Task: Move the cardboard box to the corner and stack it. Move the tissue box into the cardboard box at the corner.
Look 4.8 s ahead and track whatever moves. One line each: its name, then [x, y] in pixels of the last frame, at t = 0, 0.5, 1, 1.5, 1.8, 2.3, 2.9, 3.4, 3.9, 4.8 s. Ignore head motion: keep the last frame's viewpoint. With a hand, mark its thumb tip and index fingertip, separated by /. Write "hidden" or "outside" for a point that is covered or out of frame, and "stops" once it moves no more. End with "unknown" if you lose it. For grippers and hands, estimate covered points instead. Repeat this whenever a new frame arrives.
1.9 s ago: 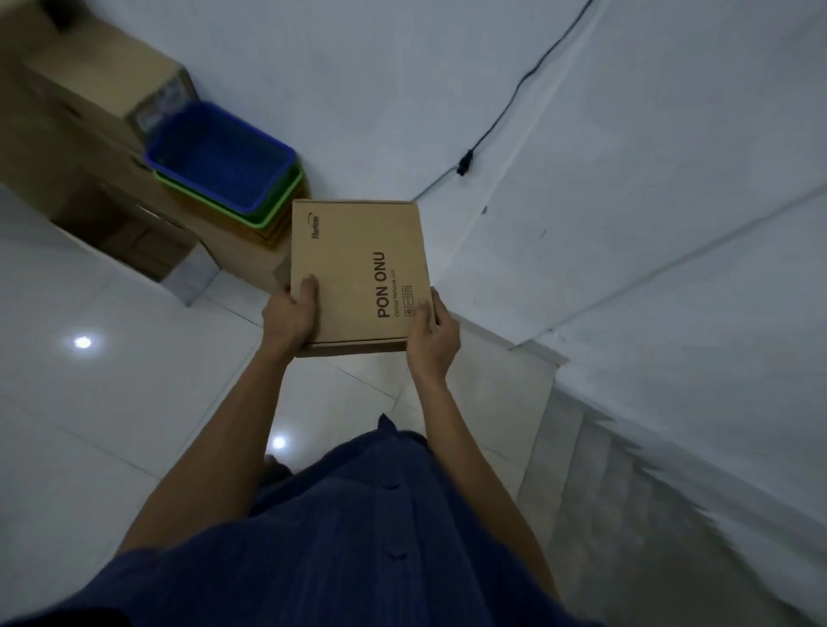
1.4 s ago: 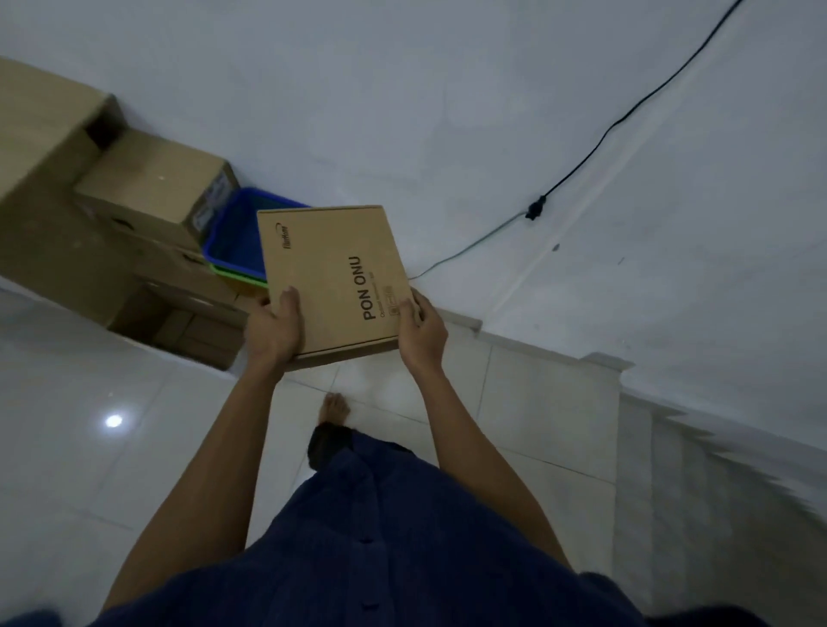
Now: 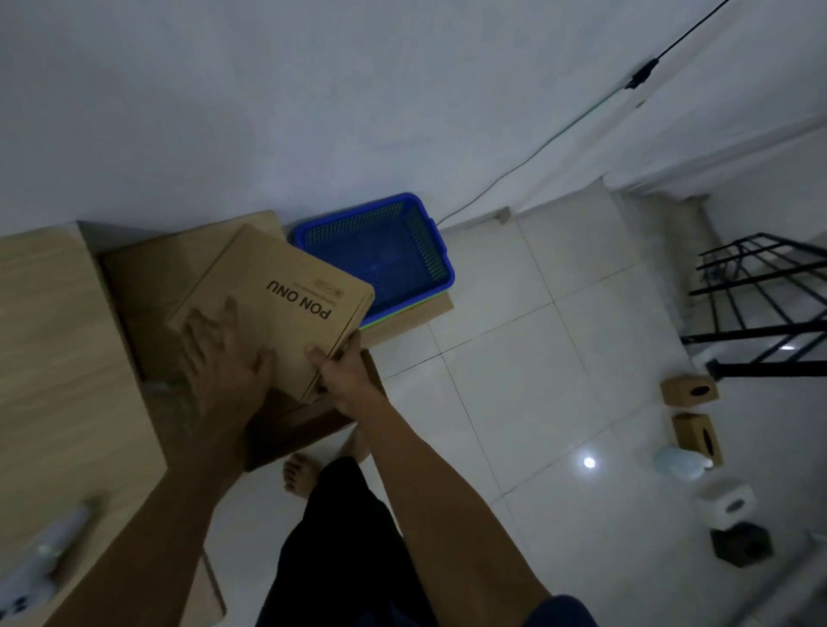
flat PON ONU cardboard box: [271, 308] [252, 287] [196, 289] [200, 291] [201, 292] [188, 270] stops
left hand: [272, 349]/[228, 305] [256, 311]/[232, 267] [232, 317]/[179, 276] [231, 312]/[178, 271] [231, 310]/[183, 274] [393, 357]/[384, 328] [786, 437]/[788, 419] outside outside [736, 425]/[732, 421]
right hand: [304, 351]/[346, 326] [315, 296]/[329, 272] [269, 282]/[282, 254] [236, 310]/[247, 267] [249, 313]/[252, 264] [472, 393]/[498, 354] outside outside outside [749, 454]/[750, 464]

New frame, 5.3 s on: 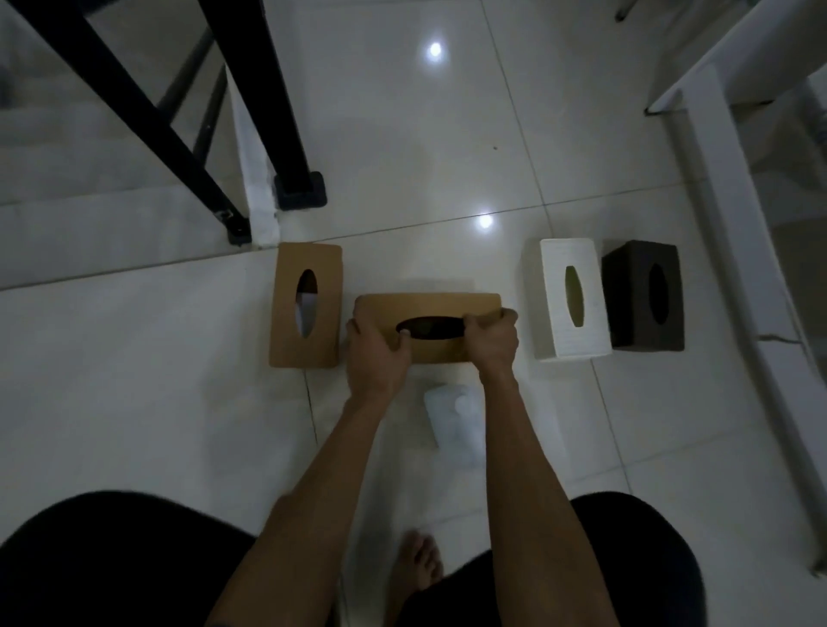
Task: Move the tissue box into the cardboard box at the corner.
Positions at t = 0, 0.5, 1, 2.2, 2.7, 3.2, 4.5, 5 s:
yellow-tan tissue box: [428, 327] outside hidden hidden outside outside outside outside

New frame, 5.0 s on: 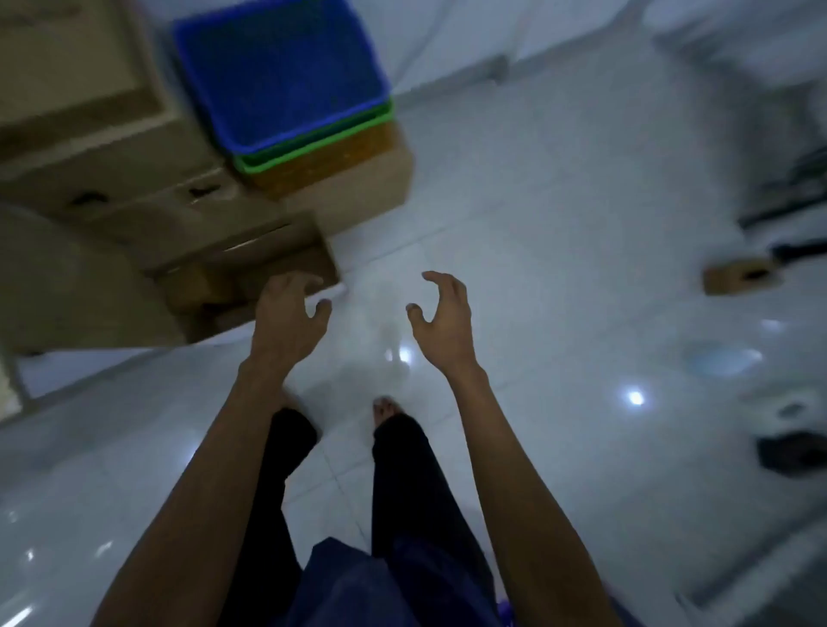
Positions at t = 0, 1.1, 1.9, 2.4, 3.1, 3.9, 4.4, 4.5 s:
orange-brown tissue box: [740, 275] [740, 275] [740, 275] [743, 274] outside outside [642, 121] [610, 99]
left hand: [326, 304]/[317, 288] outside outside [770, 278]/[772, 256] outside outside [816, 111]/[805, 16] [728, 74]/outside
right hand: [414, 309]/[427, 281] outside outside [771, 287]/[771, 302] outside outside outside/[818, 47] outside/[790, 1]

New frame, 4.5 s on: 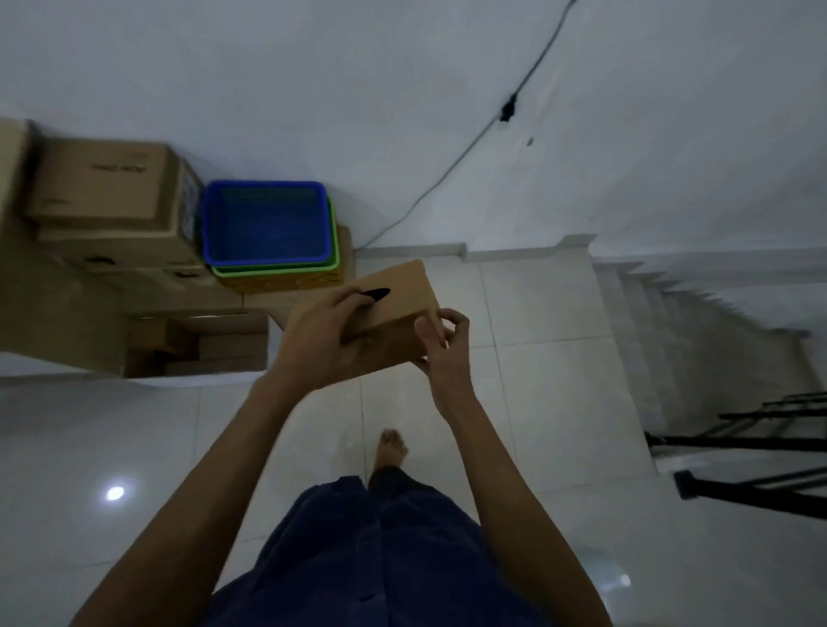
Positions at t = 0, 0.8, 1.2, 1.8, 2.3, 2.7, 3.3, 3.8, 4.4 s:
orange-brown tissue box: [368, 323] [159, 317] [154, 348] [125, 344] [123, 339] [122, 334] [126, 346] [134, 351] [135, 346]
left hand: [370, 340]/[373, 297] [136, 308]/[148, 299] [142, 342]/[130, 333] [117, 334]/[118, 325] [115, 334]/[114, 327] [112, 330]/[115, 332] [125, 361]/[109, 342] [137, 363]/[133, 346] [146, 359]/[140, 341]
right hand: [414, 320]/[435, 311] [120, 327]/[192, 314] [168, 357]/[196, 355] [122, 345]/[151, 343] [123, 338]/[151, 333] [125, 332]/[150, 327] [126, 357]/[150, 349] [135, 363]/[155, 346] [156, 362]/[175, 348]

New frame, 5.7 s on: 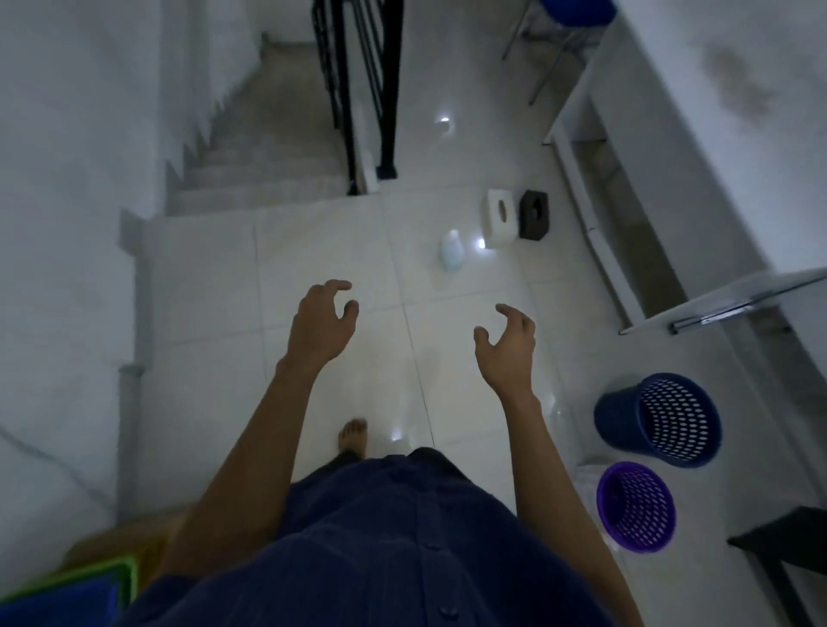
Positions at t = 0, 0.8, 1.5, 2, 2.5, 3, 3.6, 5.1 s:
white woven tissue box: [500, 216] [500, 216] [500, 216] [498, 211] [531, 106] [486, 86] [350, 323] outside
left hand: [353, 304]/[349, 289] [520, 109]/[516, 107] [513, 167]/[503, 165] [500, 211]/[491, 211] [532, 101]/[521, 105] [497, 67]/[474, 97] [376, 316]/[320, 366] outside
right hand: [480, 329]/[497, 307] [609, 126]/[619, 118] [530, 176]/[532, 176] [510, 211]/[511, 208] [560, 96]/[558, 88] [533, 51]/[517, 44] [388, 279]/[362, 274] outside

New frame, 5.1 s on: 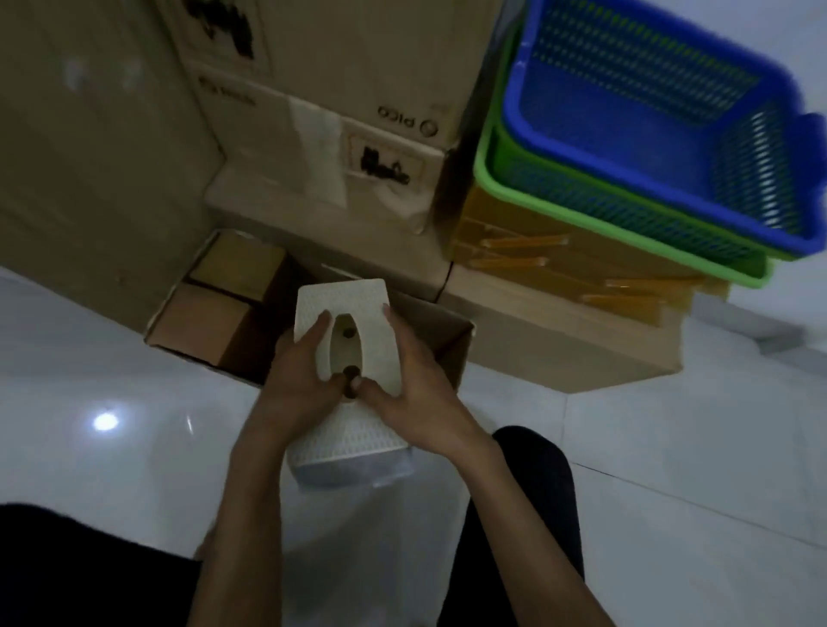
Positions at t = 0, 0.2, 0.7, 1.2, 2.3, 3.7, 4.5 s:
white woven tissue box: [346, 378] [330, 369] [298, 386] [292, 318] [334, 313] [329, 322] [329, 322]
left hand: [349, 371]/[322, 307] [335, 364]/[307, 302] [312, 301]/[304, 286] [292, 296]/[252, 268] [332, 324]/[330, 265] [328, 334]/[304, 267] unknown
right hand: [354, 374]/[387, 307] [320, 405]/[346, 333] [285, 407]/[308, 356] [294, 316]/[321, 318] [319, 308]/[315, 327] [382, 360]/[430, 318] unknown

